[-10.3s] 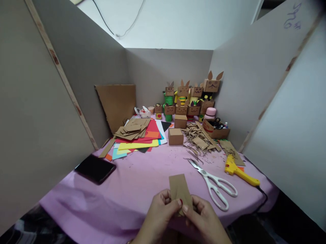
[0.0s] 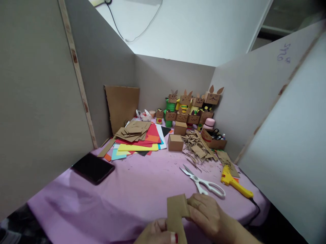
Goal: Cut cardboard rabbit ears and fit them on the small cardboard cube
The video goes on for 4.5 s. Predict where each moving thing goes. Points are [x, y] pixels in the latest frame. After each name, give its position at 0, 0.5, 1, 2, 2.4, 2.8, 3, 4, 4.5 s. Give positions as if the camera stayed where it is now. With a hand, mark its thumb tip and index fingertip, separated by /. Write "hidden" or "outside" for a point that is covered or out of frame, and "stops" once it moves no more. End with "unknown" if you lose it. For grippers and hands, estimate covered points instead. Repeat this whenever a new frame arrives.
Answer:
rectangular brown cardboard piece: [177, 211] [181, 218] [177, 218] [175, 218] [176, 218] [177, 219] [178, 219] [178, 222] [178, 224]
cardboard rabbit ear cutout: hidden [180, 235] [175, 236] [173, 240] [174, 238] [176, 242] stops
right hand: [192, 219]/[185, 220] outside/[175, 234] outside/[169, 240] [181, 243]/[169, 243] outside/[168, 235] outside/[171, 239] [182, 243]/[171, 233] [177, 232]/[173, 231] [175, 229]/[174, 232]

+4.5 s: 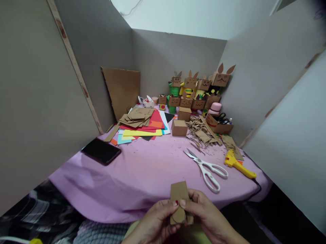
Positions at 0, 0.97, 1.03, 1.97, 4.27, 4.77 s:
rectangular brown cardboard piece: [180, 197] [182, 196] [182, 196] [175, 188] [176, 190] [175, 186]
cardboard rabbit ear cutout: [179, 211] [180, 217] [181, 218] [178, 204] [177, 206] [173, 200]
left hand: [180, 203]/[187, 209] [180, 209]/[190, 216] [181, 210]/[190, 216] [177, 202]/[177, 206] [177, 199]/[179, 200] [175, 193]/[175, 197]
right hand: [178, 201]/[176, 203] [189, 225]/[181, 209] [189, 225]/[181, 210] [206, 187]/[203, 175] unknown

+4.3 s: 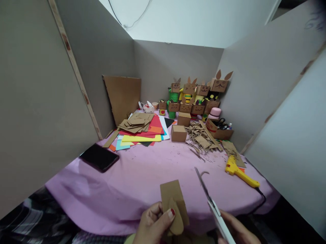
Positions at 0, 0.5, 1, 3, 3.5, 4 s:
rectangular brown cardboard piece: [174, 199] [173, 196] [176, 199] [178, 204] [175, 203] [179, 206]
cardboard rabbit ear cutout: [175, 218] [170, 211] [174, 214] [181, 227] [179, 223] [181, 226]
left hand: [175, 210]/[177, 211] [173, 203]/[173, 207] [175, 207]/[177, 211] [179, 219]/[182, 225] stops

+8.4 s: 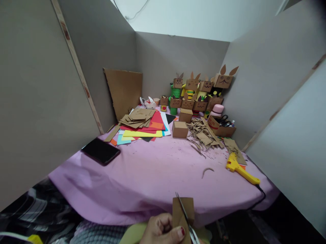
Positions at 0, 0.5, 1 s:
rectangular brown cardboard piece: hidden [186, 192] [192, 177]
cardboard rabbit ear cutout: hidden [187, 211] [183, 187]

